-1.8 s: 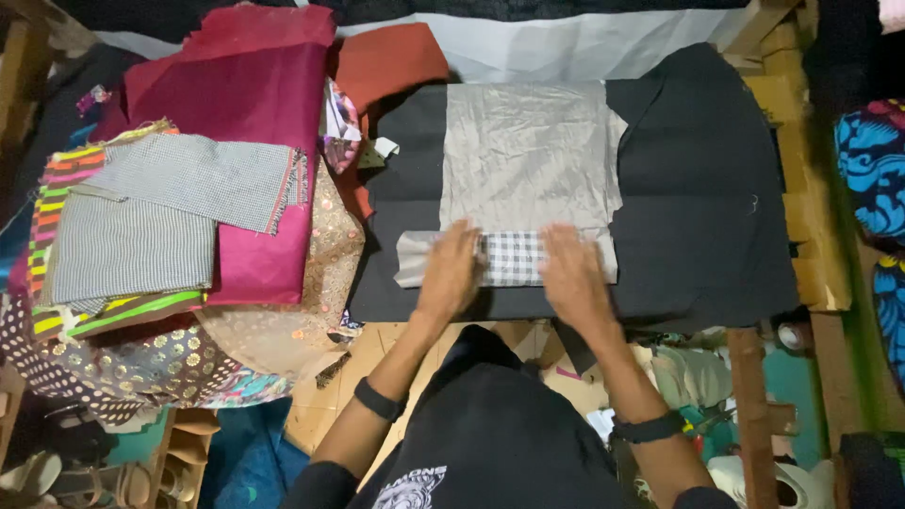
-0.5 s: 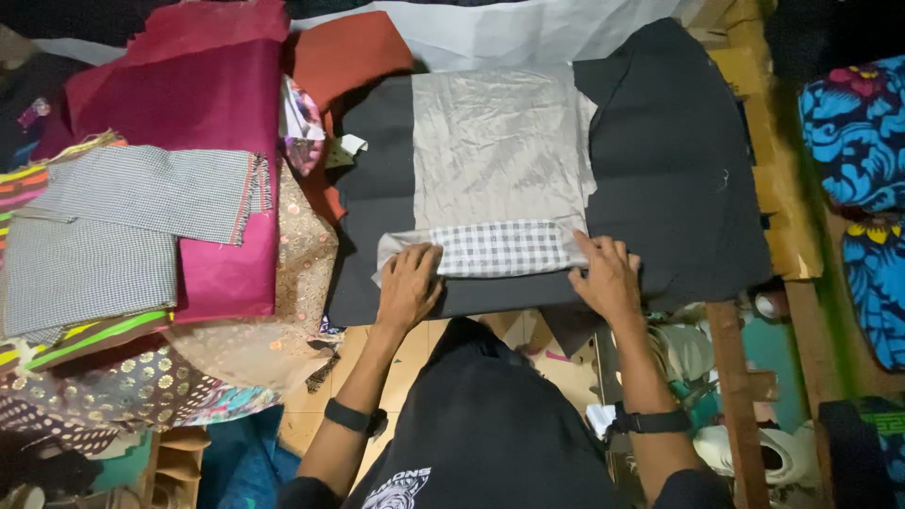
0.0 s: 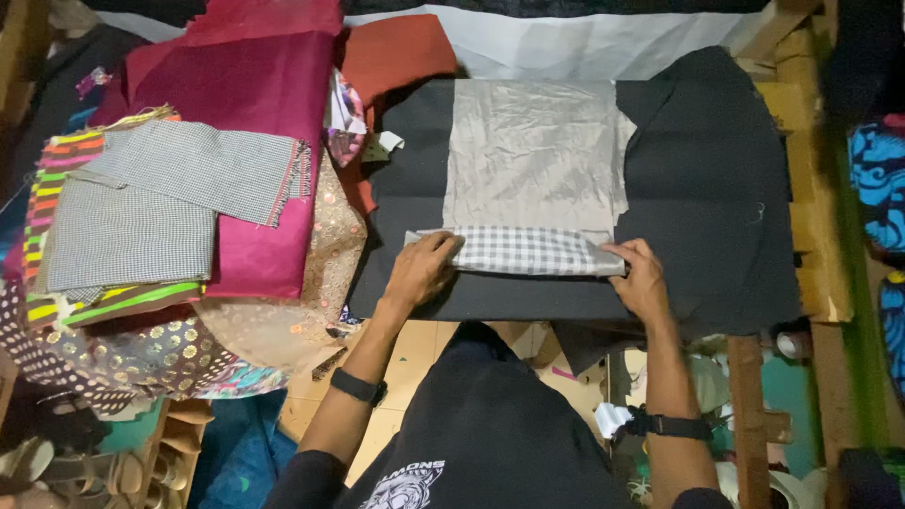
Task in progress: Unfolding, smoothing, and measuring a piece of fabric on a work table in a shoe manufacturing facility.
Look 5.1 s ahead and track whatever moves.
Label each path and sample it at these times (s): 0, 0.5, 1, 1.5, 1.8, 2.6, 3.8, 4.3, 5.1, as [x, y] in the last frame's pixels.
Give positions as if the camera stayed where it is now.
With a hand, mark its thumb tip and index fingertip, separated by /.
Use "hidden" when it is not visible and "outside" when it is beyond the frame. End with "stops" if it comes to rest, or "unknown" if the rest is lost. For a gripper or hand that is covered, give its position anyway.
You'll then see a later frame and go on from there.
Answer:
left hand: [449, 273]/[458, 239] [438, 301]/[444, 291] [444, 224]/[432, 219] [459, 289]/[462, 245] [442, 268]/[454, 243] [443, 234]/[433, 227] [471, 266]/[465, 229] [458, 267]/[463, 224] [432, 305]/[435, 302]
right hand: [610, 277]/[602, 244] [611, 311]/[602, 295] [607, 234]/[614, 231] [607, 279]/[611, 231] [610, 261]/[605, 238] [617, 247]/[620, 253] [583, 282]/[602, 220] [605, 264]/[600, 228] [606, 303]/[600, 294]

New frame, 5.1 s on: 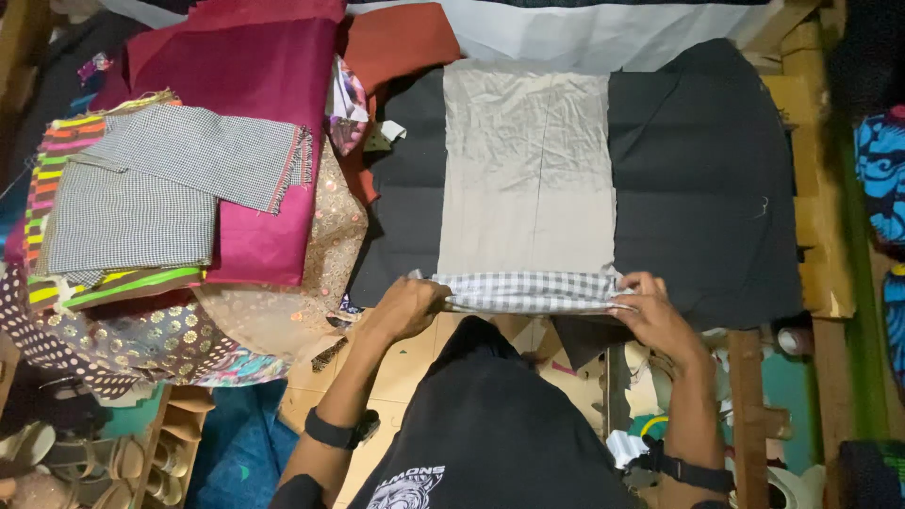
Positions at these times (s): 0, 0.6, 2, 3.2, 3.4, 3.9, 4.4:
gray and white gingham fabric with beige backing: [527, 201] [533, 177] [525, 180] [528, 192] [524, 188] [526, 188] [535, 253]
left hand: [438, 304]/[441, 301] [457, 216]/[444, 208] [478, 236]/[461, 197] [477, 281]/[480, 232] [473, 269]/[480, 231] [455, 259]/[472, 231] [458, 313]/[464, 300]
right hand: [614, 309]/[608, 299] [608, 223]/[627, 208] [568, 234]/[587, 202] [580, 277]/[582, 235] [594, 251]/[589, 234] [613, 259]/[595, 236] [629, 312]/[623, 298]

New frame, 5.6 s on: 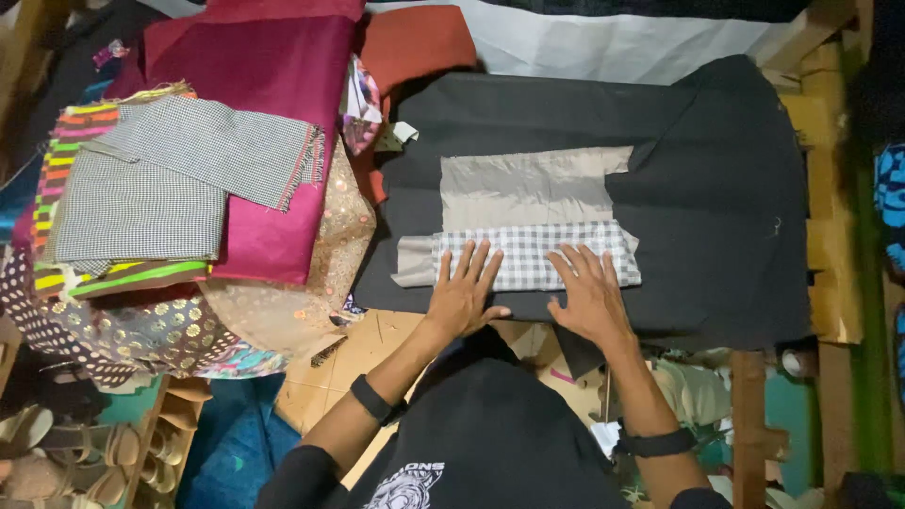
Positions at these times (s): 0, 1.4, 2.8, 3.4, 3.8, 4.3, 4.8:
gray and white gingham fabric with beige backing: [529, 229] [528, 253] [528, 260] [517, 247] [510, 243] [504, 244] [514, 235]
left hand: [506, 309]/[496, 251] [458, 266]/[444, 247] [457, 263]/[456, 246] [502, 245]/[496, 211] [488, 253]/[477, 214] [478, 280]/[467, 274] [512, 260]/[463, 223]
right hand: [548, 294]/[550, 252] [599, 281]/[612, 264] [600, 269]/[599, 247] [551, 239]/[556, 211] [527, 258]/[533, 223] [521, 236]/[523, 207] [534, 241]/[541, 232]

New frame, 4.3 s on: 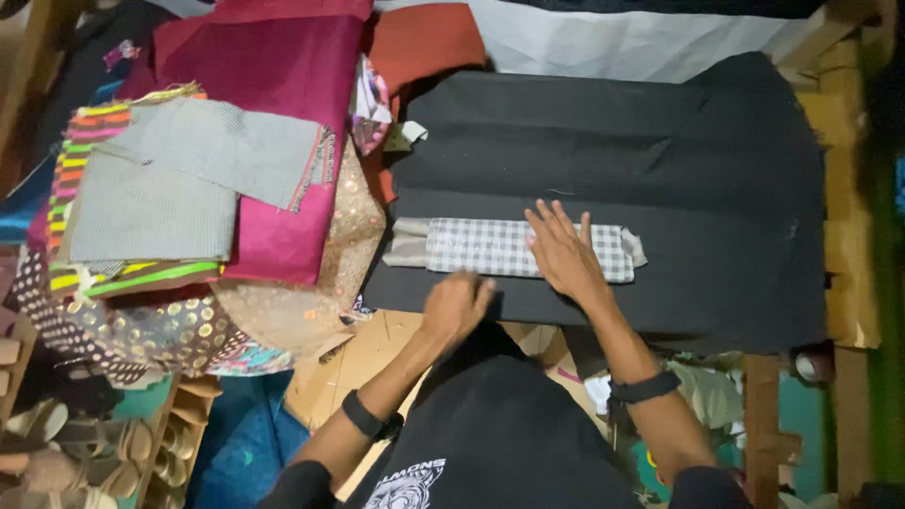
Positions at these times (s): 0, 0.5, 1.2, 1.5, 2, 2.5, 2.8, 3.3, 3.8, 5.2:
gray and white gingham fabric with beige backing: [515, 249] [525, 239] [533, 225] [545, 247] [551, 246] [602, 313] [695, 383] outside outside outside
left hand: [488, 284]/[476, 278] [522, 265]/[474, 227] [512, 224]/[502, 201] [533, 250]/[517, 212] [531, 271]/[525, 223] [579, 341]/[582, 265] [655, 420]/[679, 334] outside outside outside
right hand: [532, 241]/[535, 212] [545, 246]/[552, 237] [547, 265]/[549, 226] [558, 242]/[546, 235] [558, 263]/[555, 242] [612, 357]/[647, 303] [678, 435]/[739, 390] outside outside outside

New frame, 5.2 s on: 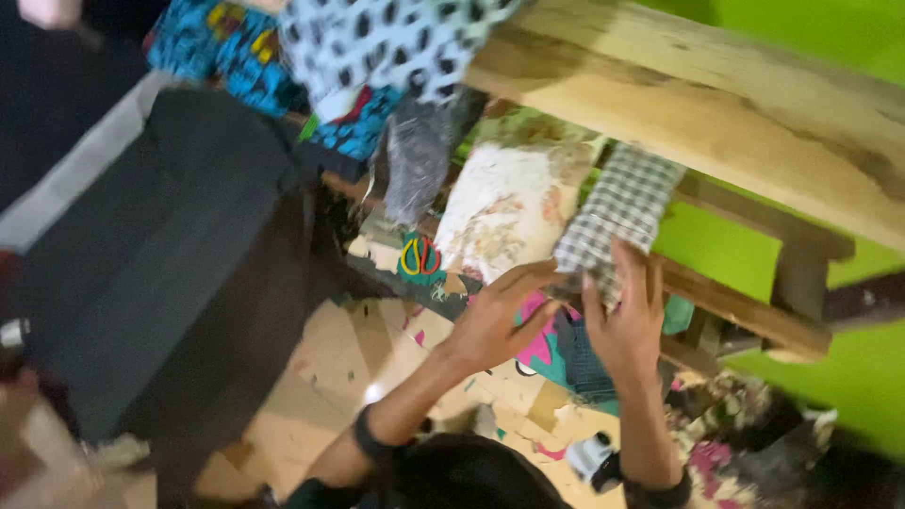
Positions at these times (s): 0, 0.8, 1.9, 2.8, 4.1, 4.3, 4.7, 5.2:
fine-checked gray fabric with frayed red edge: outside outside outside outside [107, 262] [87, 236] [98, 237] [130, 264]
left hand: [549, 309]/[556, 275] [133, 443]/[117, 422] outside outside outside outside outside [44, 281]/[30, 270]
right hand: [588, 278]/[615, 239] [226, 353]/[214, 324] outside outside [125, 235]/[113, 223] [70, 200]/[58, 170] [75, 168]/[72, 161] [144, 230]/[150, 224]

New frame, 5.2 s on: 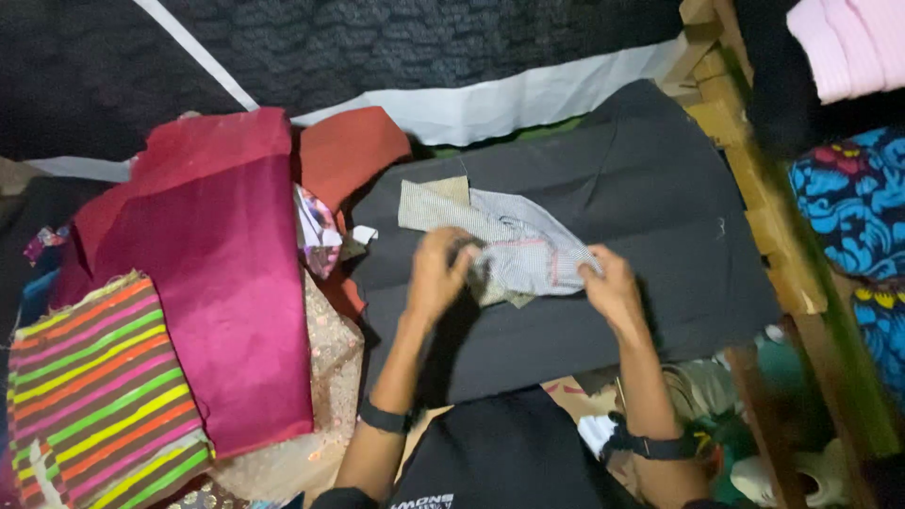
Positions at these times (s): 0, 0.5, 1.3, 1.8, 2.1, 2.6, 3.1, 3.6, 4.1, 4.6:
fine-checked gray fabric with frayed red edge: [502, 243] [506, 256] [524, 221] [517, 208] [520, 193] [520, 245] [528, 250] [527, 232] [511, 204] [548, 237]
left hand: [469, 257]/[465, 236] [499, 284]/[512, 268] [484, 311]/[495, 292] [458, 237]/[435, 207] [487, 247]/[470, 220] [465, 236]/[449, 230] [500, 282]/[465, 267] [474, 246]/[468, 243] [570, 286]/[588, 256] [533, 238]/[526, 242]
right hand: [580, 267]/[580, 254] [548, 264]/[535, 251] [558, 228]/[542, 228] [586, 241]/[581, 218] [538, 257]/[574, 203] [539, 334]/[522, 308] [558, 324]/[524, 306] [575, 282]/[567, 266] [607, 220]/[554, 228] [589, 280]/[557, 265]

